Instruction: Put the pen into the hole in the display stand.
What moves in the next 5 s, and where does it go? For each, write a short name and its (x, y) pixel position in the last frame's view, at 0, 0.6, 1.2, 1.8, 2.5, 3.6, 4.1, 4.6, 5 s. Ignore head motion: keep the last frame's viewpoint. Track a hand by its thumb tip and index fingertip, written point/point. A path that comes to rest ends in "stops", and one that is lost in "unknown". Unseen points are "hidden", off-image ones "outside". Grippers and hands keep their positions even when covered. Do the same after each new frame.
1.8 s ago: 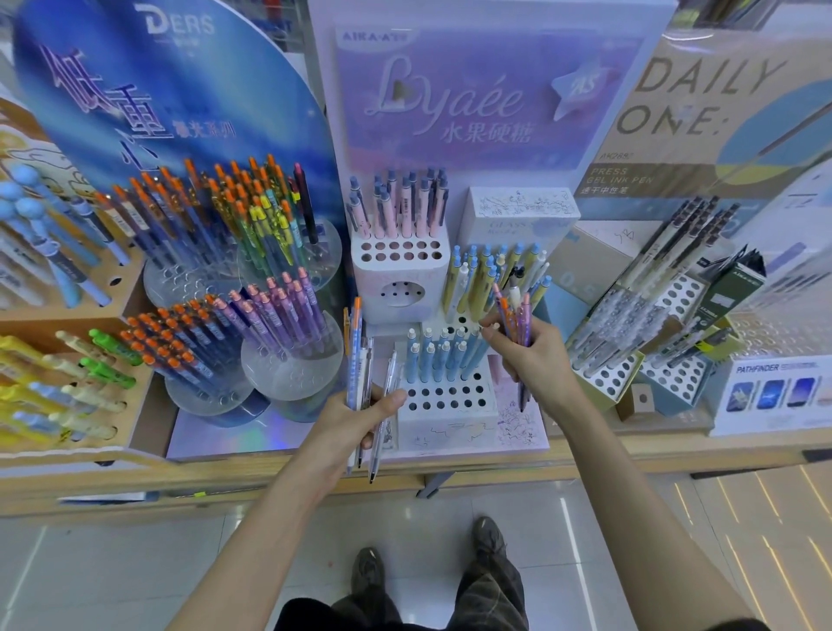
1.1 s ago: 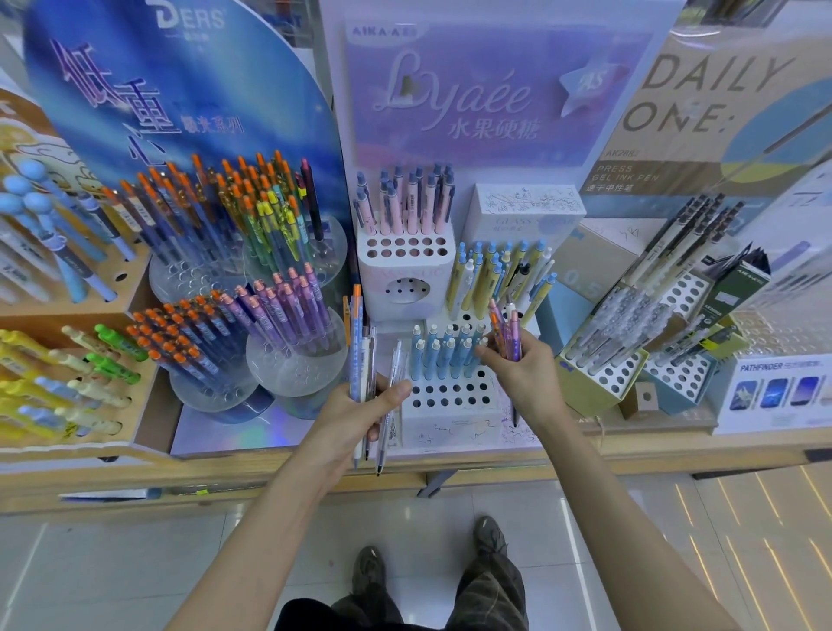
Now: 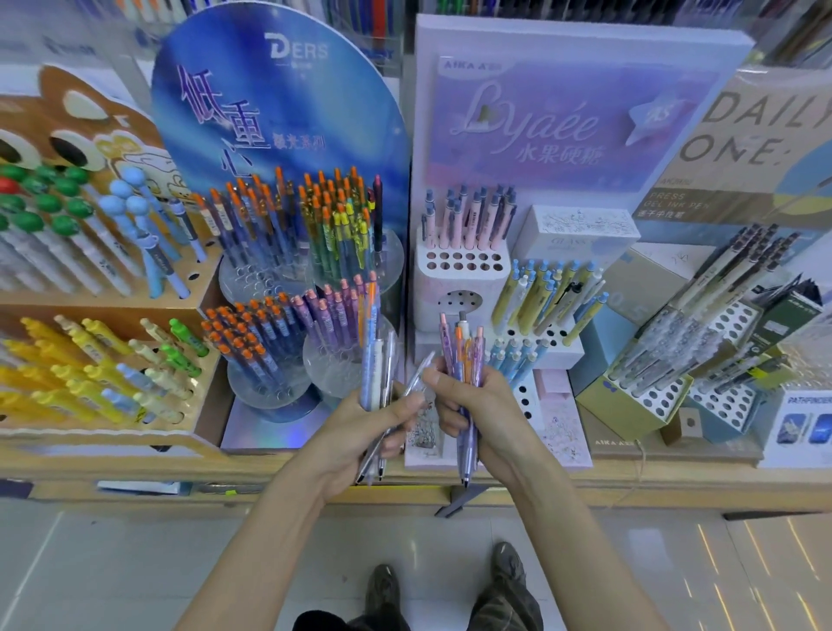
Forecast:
clear silver pen: (397, 414) (399, 415) (616, 391) (714, 372) (689, 380) hidden hidden hidden hidden
white pen with grey top: (376, 397) (375, 388) (526, 360) (623, 381) (633, 390) (621, 422) (707, 328) (831, 281) (765, 295)
blue pen with orange top: (463, 394) (466, 401) (696, 399) (775, 377) (727, 388) (682, 373) (776, 340) outside (802, 296)
purple pen with pink top: (473, 401) (478, 408) (712, 409) (790, 388) (742, 397) (703, 378) (794, 344) outside (821, 302)
blue pen with orange top: (368, 362) (362, 364) (518, 337) (616, 339) (623, 351) (617, 382) (651, 356) (676, 316) (695, 316)
white pen with grey clip: (465, 390) (473, 392) (715, 382) (789, 365) (734, 372) (687, 369) (784, 328) outside (811, 289)
clear silver pen: (387, 401) (384, 394) (532, 368) (634, 370) (645, 378) hidden (659, 381) (686, 345) (706, 344)
left hand: (425, 403)/(415, 406) (413, 393)/(422, 405) (561, 357)/(564, 377) (650, 350)/(648, 348) (660, 364)/(661, 354) (655, 387)/(653, 400) (679, 370)/(679, 392) (712, 332)/(701, 328) (728, 331)/(723, 312)
right hand: (422, 374)/(434, 377) (431, 370)/(448, 389) (658, 364)/(681, 392) (740, 351)/(754, 379) (685, 375)/(708, 383) (631, 359)/(675, 376) (727, 303)/(746, 311) outside (768, 287)/(771, 290)

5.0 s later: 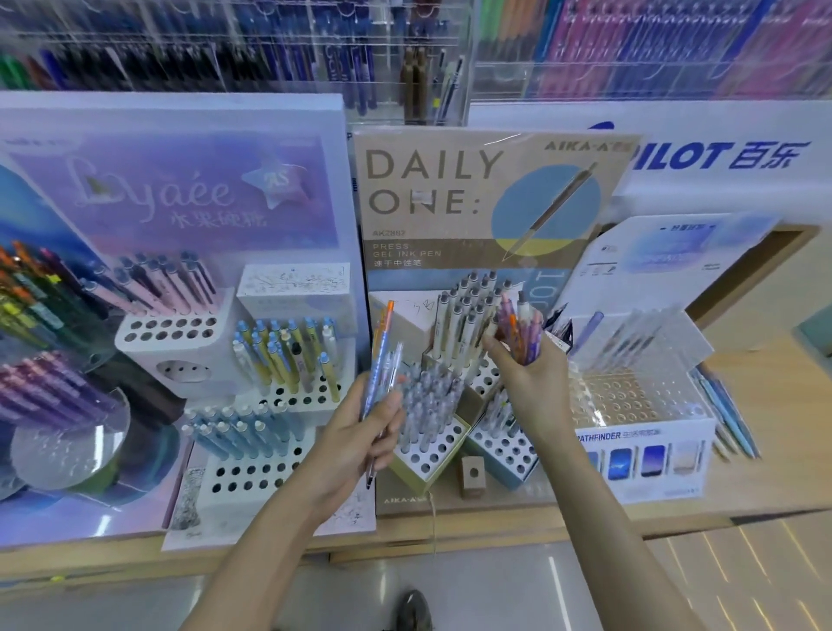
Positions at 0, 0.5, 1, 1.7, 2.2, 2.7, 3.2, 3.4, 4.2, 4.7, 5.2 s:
white pen with grey top: (486, 343) (476, 350) (474, 357) hidden hidden hidden hidden hidden hidden hidden hidden
purple pen with pink top: hidden hidden hidden (342, 414) (49, 500) outside outside (7, 401) outside outside outside
blue pen with orange top: (517, 343) (502, 355) (510, 360) (351, 437) (53, 534) (52, 522) (6, 407) (48, 380) outside (1, 446) outside
purple pen with pink top: (533, 349) (519, 357) (524, 364) (363, 428) (80, 507) (69, 510) (23, 388) (65, 367) outside (12, 443) outside
blue pen with orange top: (374, 380) (355, 381) (326, 397) (224, 423) outside outside outside outside outside outside outside
white pen with grey clip: (524, 336) (509, 344) (516, 349) (353, 416) (61, 502) (54, 500) (4, 377) (51, 355) outside (9, 424) outside
clear silver pen: (385, 410) (370, 413) (340, 423) (243, 434) outside outside outside outside outside outside outside
left hand: (401, 396)/(414, 371) (377, 392)/(395, 372) (345, 400)/(373, 385) (253, 418)/(271, 422) (22, 456)/(30, 457) outside outside outside outside outside outside
right hand: (487, 335)/(492, 338) (476, 342)/(482, 343) (479, 348)/(483, 348) (338, 361)/(333, 383) (29, 439)/outside (13, 474)/(28, 486) outside (14, 372)/(32, 380) outside outside outside

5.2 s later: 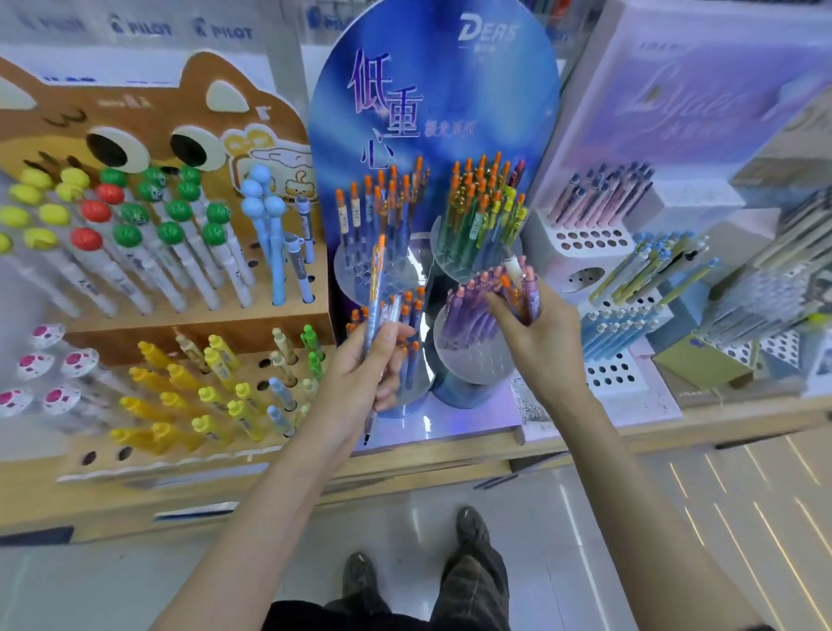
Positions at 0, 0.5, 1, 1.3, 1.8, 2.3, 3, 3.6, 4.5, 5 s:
blue pen with orange top: (514, 302) (506, 336) (496, 369) (446, 387) (419, 384) (400, 391) (432, 384) (408, 380) (424, 365) (424, 365)
purple pen with pink top: (532, 299) (517, 341) (514, 351) (475, 377) (459, 381) (462, 398) (500, 391) (455, 363) (486, 410) (512, 394)
blue pen with orange top: (372, 325) (367, 327) (362, 336) (370, 349) (363, 358) (354, 375) (307, 363) (312, 373) (375, 375) (381, 371)
white pen with grey clip: (520, 289) (511, 316) (507, 337) (465, 366) (449, 374) (449, 388) (484, 380) (441, 363) (469, 398) (411, 390)
clear silver pen: (387, 338) (383, 337) (381, 343) (387, 359) (378, 372) (358, 388) (321, 382) (327, 396) (389, 384) (393, 388)
left hand: (395, 325)/(418, 334) (389, 330)/(411, 334) (388, 335)/(409, 340) (435, 369)/(418, 365) (413, 387)/(410, 393) (388, 396)/(385, 410) (324, 355)/(351, 359) (328, 366)/(355, 368) (422, 383)/(420, 380) (420, 382)/(417, 400)
right hand: (489, 293)/(493, 294) (472, 305)/(475, 313) (492, 300)/(490, 323) (465, 316)/(432, 325) (472, 322)/(420, 322) (419, 361)/(411, 358) (456, 372)/(459, 382) (423, 362)/(436, 371) (478, 347)/(445, 351) (526, 324)/(505, 351)

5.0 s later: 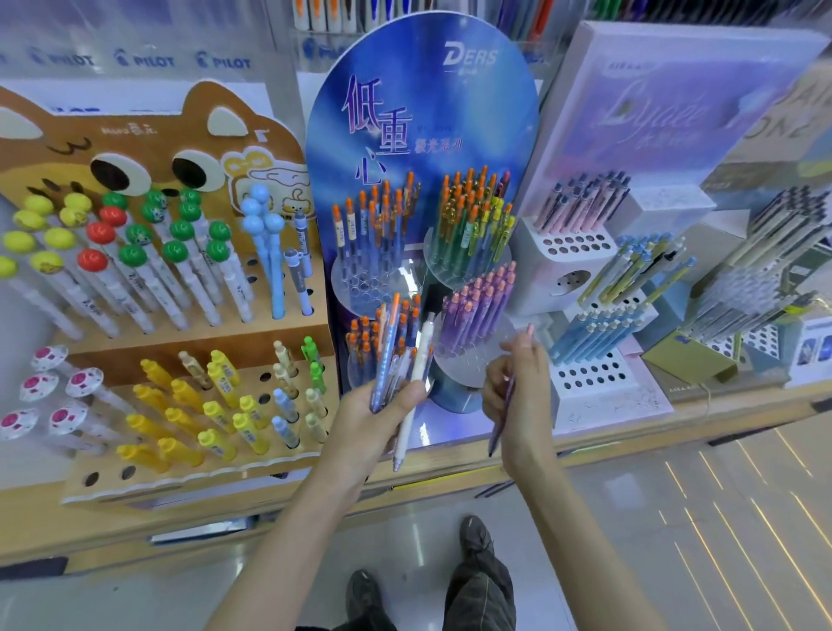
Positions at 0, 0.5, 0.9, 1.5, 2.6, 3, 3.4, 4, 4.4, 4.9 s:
purple pen with pink top: (510, 393) (502, 320) (473, 329) (452, 336) hidden hidden hidden hidden hidden hidden
blue pen with orange top: (382, 377) (357, 373) (353, 369) (352, 365) (457, 310) (426, 385) (415, 389) (407, 388) (410, 394) (395, 387)
white pen with grey clip: (412, 394) (386, 387) (383, 382) (381, 379) (362, 416) (343, 402) stops
clear silver pen: (395, 393) (370, 389) (367, 382) (367, 379) (341, 434) (327, 424) (324, 421) (323, 426) stops
left hand: (421, 386)/(418, 404) (386, 373)/(400, 392) (382, 367)/(396, 384) (382, 364)/(398, 383) (365, 400)/(377, 421) (338, 398)/(354, 405) (335, 397)/(353, 405) (333, 395)/(351, 403) stops
right hand: (519, 326)/(500, 352) (516, 300)/(508, 325) (479, 313)/(486, 339) (452, 325)/(455, 337) (473, 274)/(467, 298) (433, 374)/(430, 377) (422, 378)/(421, 374) (413, 378)/(413, 372) (412, 388)/(413, 384) (385, 369)/(399, 379)

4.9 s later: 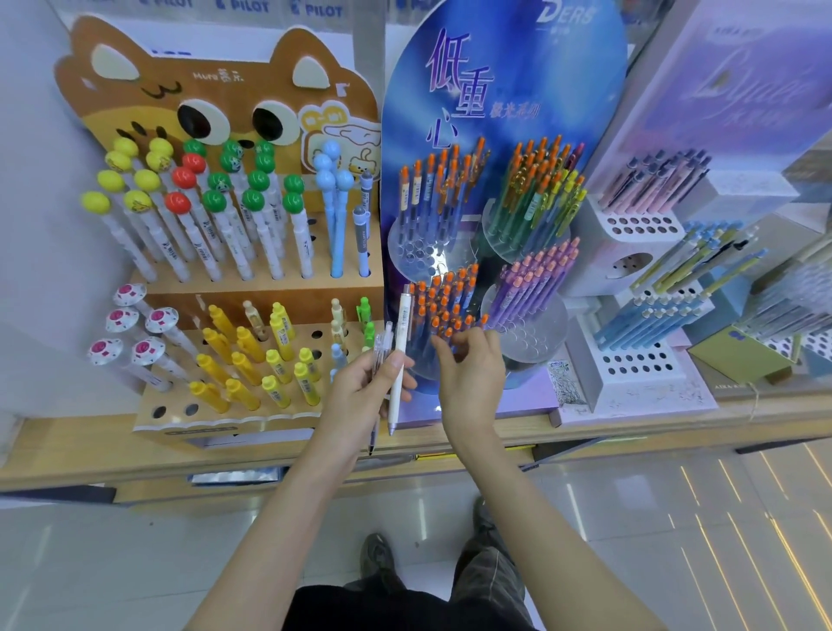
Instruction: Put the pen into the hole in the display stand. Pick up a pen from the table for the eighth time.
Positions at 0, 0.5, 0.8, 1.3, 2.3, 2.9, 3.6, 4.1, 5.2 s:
white pen with grey clip: (399, 360) (442, 371) (518, 362) (810, 336) outside outside outside outside hidden
clear silver pen: (381, 386) (419, 387) (488, 372) (745, 338) (800, 320) (793, 335) (811, 331) (809, 331) hidden
left hand: (395, 349)/(412, 363) (445, 355)/(459, 376) (521, 351)/(520, 357) (756, 313)/(763, 325) (806, 329)/(806, 315) (801, 337)/(793, 323) (810, 325)/(816, 327) (812, 327)/(810, 331) outside
right hand: (437, 335)/(449, 347) (474, 310)/(456, 346) (535, 321)/(535, 328) (829, 321)/outside outside outside outside outside outside

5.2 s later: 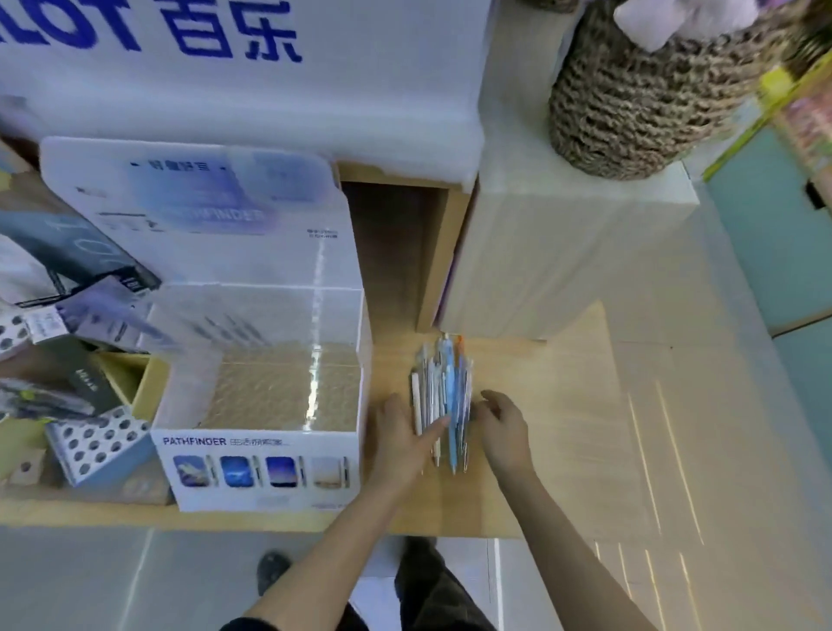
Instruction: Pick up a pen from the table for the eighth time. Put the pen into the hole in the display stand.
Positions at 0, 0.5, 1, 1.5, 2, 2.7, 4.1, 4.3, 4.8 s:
bunch of assorted pens: (441, 401) (443, 392) (431, 387) (421, 411) (408, 425) (302, 461) outside outside outside
blue pen with orange top: (460, 397) (452, 386) (455, 376) (451, 376) (474, 399) (396, 382) outside outside outside
light blue pen: (451, 403) (445, 390) (437, 381) (432, 394) (426, 396) (382, 387) outside outside outside
left hand: (446, 417)/(416, 407) (464, 406)/(427, 387) (445, 396)/(428, 385) (439, 414)/(437, 402) (446, 409)/(439, 404) (337, 421)/(343, 426) outside outside outside
right hand: (480, 404)/(483, 392) (542, 426)/(534, 412) (500, 399)/(490, 391) (467, 342)/(462, 360) (430, 352)/(443, 366) (375, 315)/(366, 343) outside outside outside

